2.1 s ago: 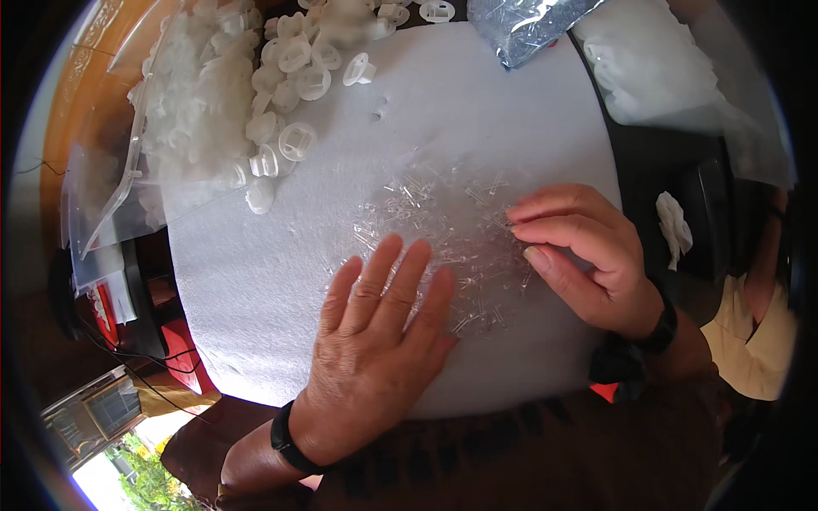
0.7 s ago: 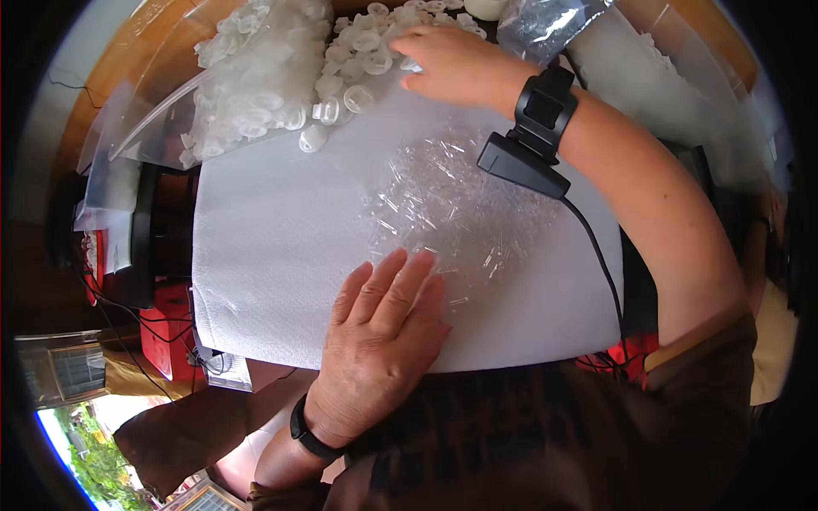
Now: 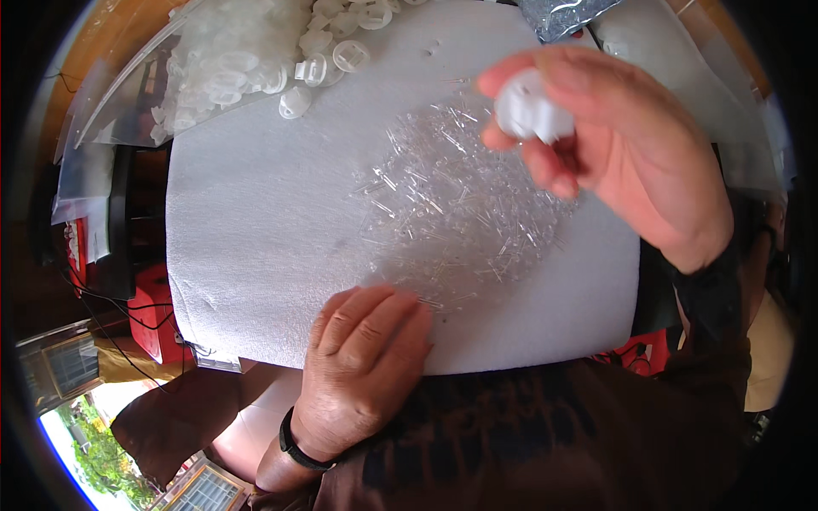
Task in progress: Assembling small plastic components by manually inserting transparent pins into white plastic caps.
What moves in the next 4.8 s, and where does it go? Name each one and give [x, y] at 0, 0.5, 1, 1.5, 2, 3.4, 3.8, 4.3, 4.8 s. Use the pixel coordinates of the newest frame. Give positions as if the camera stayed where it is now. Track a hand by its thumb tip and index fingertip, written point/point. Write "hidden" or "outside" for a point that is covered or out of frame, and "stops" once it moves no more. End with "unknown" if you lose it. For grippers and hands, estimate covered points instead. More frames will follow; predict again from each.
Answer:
white plastic cap: [532, 107] [557, 234] [570, 260] [600, 264] [603, 265] [598, 279] [598, 283] stops
transparent pin with wire legs: hidden hidden hidden [541, 288] [550, 271] [558, 292] [564, 298] stops
left hand: [410, 343]/[423, 313] [330, 265]/[330, 234] [328, 298]/[333, 277] [506, 293]/[516, 265] [513, 280]/[521, 251] [526, 299]/[521, 280] [526, 315]/[531, 299] stops
right hand: [554, 60]/[495, 90] [577, 195]/[529, 203] [584, 225]/[536, 224] [621, 244]/[564, 210] [628, 250]/[586, 217] [634, 276]/[593, 230] [635, 280]/[593, 234] [632, 300]/[598, 239] [632, 302]/[598, 238]

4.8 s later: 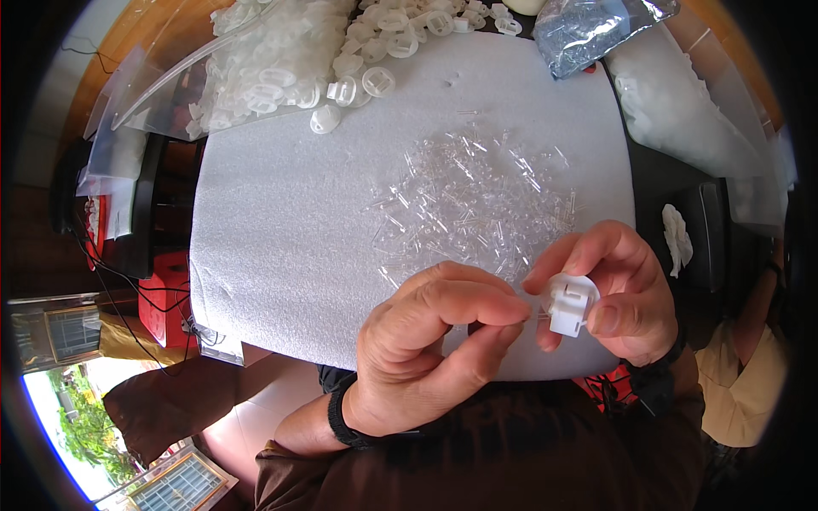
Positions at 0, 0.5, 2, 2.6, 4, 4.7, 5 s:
white plastic cap: [570, 303] [569, 302] [563, 330] [560, 330] [550, 328] [541, 306] [545, 302]
transparent pin with wire legs: [538, 314] [539, 314] [546, 349] [536, 351] [529, 342] [528, 327] [527, 321]
left hand: [499, 326]/[508, 314] [503, 331]/[514, 320] [510, 392]/[529, 384] [504, 380]/[518, 383] [506, 389]/[514, 382] [487, 336]/[521, 323] [500, 333]/[525, 312]
right hand: [601, 317]/[574, 258] [594, 338]/[576, 269] [585, 366]/[595, 355] [573, 365]/[573, 318] [569, 371]/[555, 305] [562, 343]/[551, 281] [561, 337]/[551, 276]

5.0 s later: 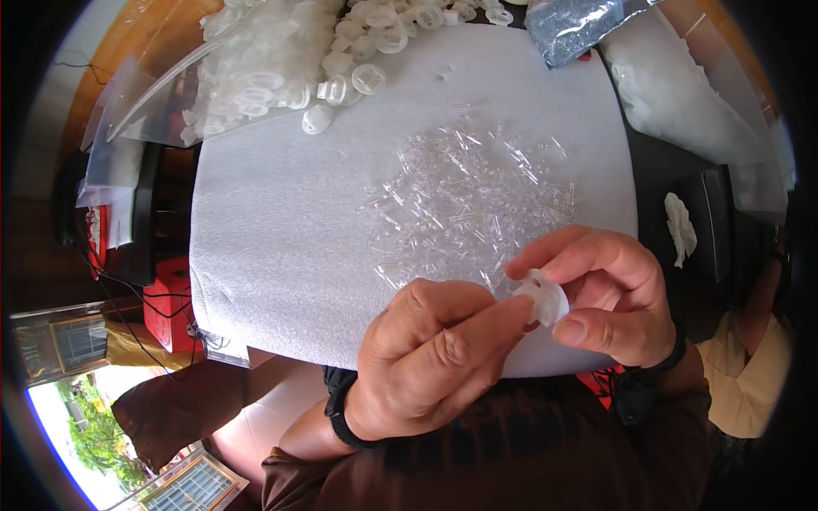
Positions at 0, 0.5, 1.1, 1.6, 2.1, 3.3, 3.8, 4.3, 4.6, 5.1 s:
white plastic cap: [543, 299] [549, 295] [550, 297] [558, 299] [552, 295] [565, 292] [565, 296] [562, 302] stops
transparent pin with wire legs: [525, 319] [523, 309] [517, 318] [510, 317] [510, 309] hidden [540, 318] [539, 321] [539, 319] [532, 318]
left hand: [499, 330]/[523, 310] [495, 325]/[495, 296] [511, 334]/[506, 307] [506, 334]/[505, 304] [510, 335]/[500, 299] [506, 342]/[520, 321] [506, 345]/[521, 327] [504, 343]/[523, 330] [503, 336]/[520, 323] [511, 338]/[512, 307]
right hand: [561, 335]/[549, 272] [566, 344]/[563, 276] [569, 348]/[562, 277] [579, 349]/[567, 264] [579, 332]/[559, 253] [578, 342]/[583, 266] [582, 351]/[576, 267] [590, 348]/[559, 261] [591, 348]/[559, 257] [572, 351]/[560, 258]

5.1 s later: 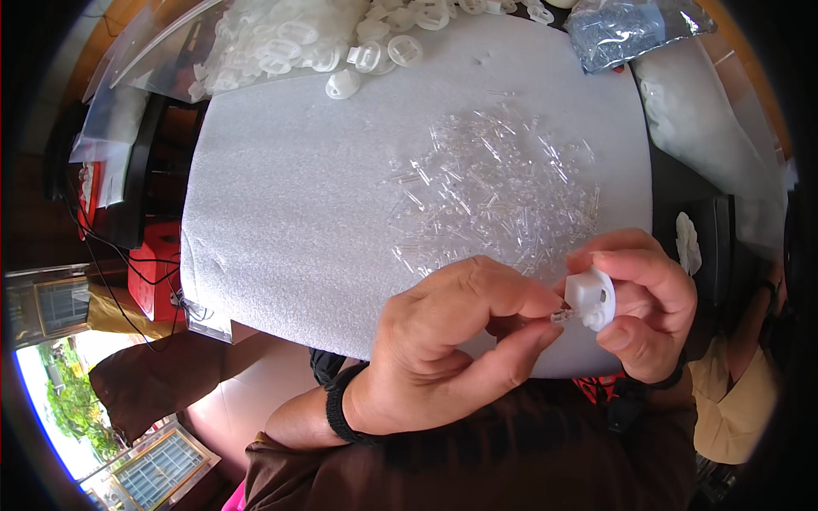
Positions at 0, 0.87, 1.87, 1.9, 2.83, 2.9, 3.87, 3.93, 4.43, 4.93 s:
white plastic cap: [591, 299] [580, 304] [576, 322] [574, 322] [566, 317] [566, 317] [574, 319] [573, 317] [564, 326] [596, 303]
transparent pin with wire legs: [562, 316] [558, 322] [542, 302] [541, 300] [536, 295] [537, 295] [541, 325] [542, 324] [542, 332] [585, 296]
left hand: [537, 335]/[545, 302] [538, 340]/[539, 315] [524, 305]/[543, 278] [524, 305]/[544, 279] [519, 299]/[536, 279] [518, 302]/[533, 282] [523, 342]/[530, 315] [524, 340]/[528, 316] [526, 343]/[527, 326] [539, 331]/[530, 313]
right hand: [597, 352]/[596, 258] [567, 350]/[578, 254] [535, 358]/[583, 284] [533, 355]/[580, 284] [533, 339]/[567, 278] [535, 338]/[567, 278] [553, 358]/[575, 284] [556, 363]/[574, 288] [545, 369]/[564, 299] [629, 304]/[559, 271]

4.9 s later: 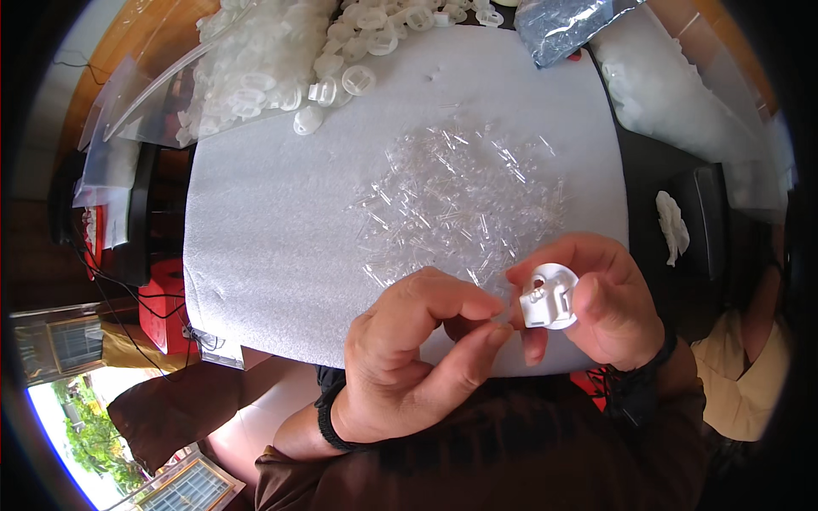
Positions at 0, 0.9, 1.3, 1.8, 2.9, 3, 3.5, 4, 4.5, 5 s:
white plastic cap: [358, 79] [358, 79] [358, 79] [369, 79] [554, 266] [553, 265] [551, 275] [556, 291] [559, 296] [555, 300]
transparent pin with wire legs: hidden hidden hidden hidden [486, 269] [487, 275] [518, 317] [528, 312] [531, 312] [536, 314]
left hand: [499, 330]/[486, 314] [398, 315]/[394, 303] [419, 323]/[417, 307] [407, 311]/[414, 299] [450, 313]/[481, 268] [443, 301]/[472, 261] [504, 326]/[493, 299] [520, 330]/[511, 297] [519, 324]/[512, 297] [515, 334]/[517, 304]

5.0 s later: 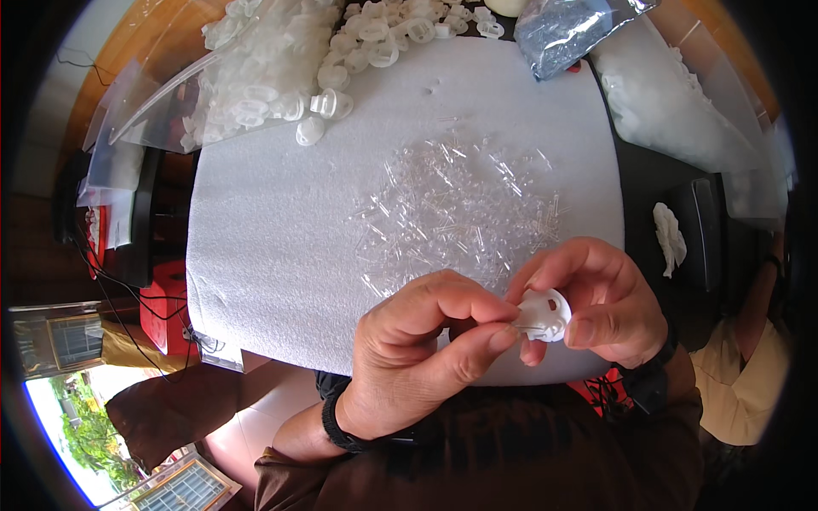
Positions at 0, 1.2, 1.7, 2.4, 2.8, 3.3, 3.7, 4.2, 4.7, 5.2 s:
white plastic cap: [543, 314] [543, 312] [539, 313] [529, 326] [528, 319] [523, 321] [552, 309] [565, 311] hidden hidden
transparent pin with wire legs: [525, 327] [519, 329] [524, 330] [515, 345] [500, 336] [497, 335] hidden hidden hidden hidden
left hand: [505, 346]/[507, 317] [502, 347]/[492, 329] [513, 350]/[503, 331] [506, 353]/[503, 338] [495, 350]/[485, 333] [495, 350]/[484, 330] [396, 333]/[393, 322] [405, 335]/[402, 315] [407, 333]/[410, 315] [414, 326]/[415, 315]
right hand: [575, 336]/[538, 277] [555, 360]/[552, 298] [537, 351]/[543, 302] [531, 368]/[526, 315] [538, 354]/[526, 303] [524, 356]/[517, 300] [533, 329]/[553, 276] [544, 337]/[567, 293] [681, 110]/[688, 47] [355, 128]/[337, 105]

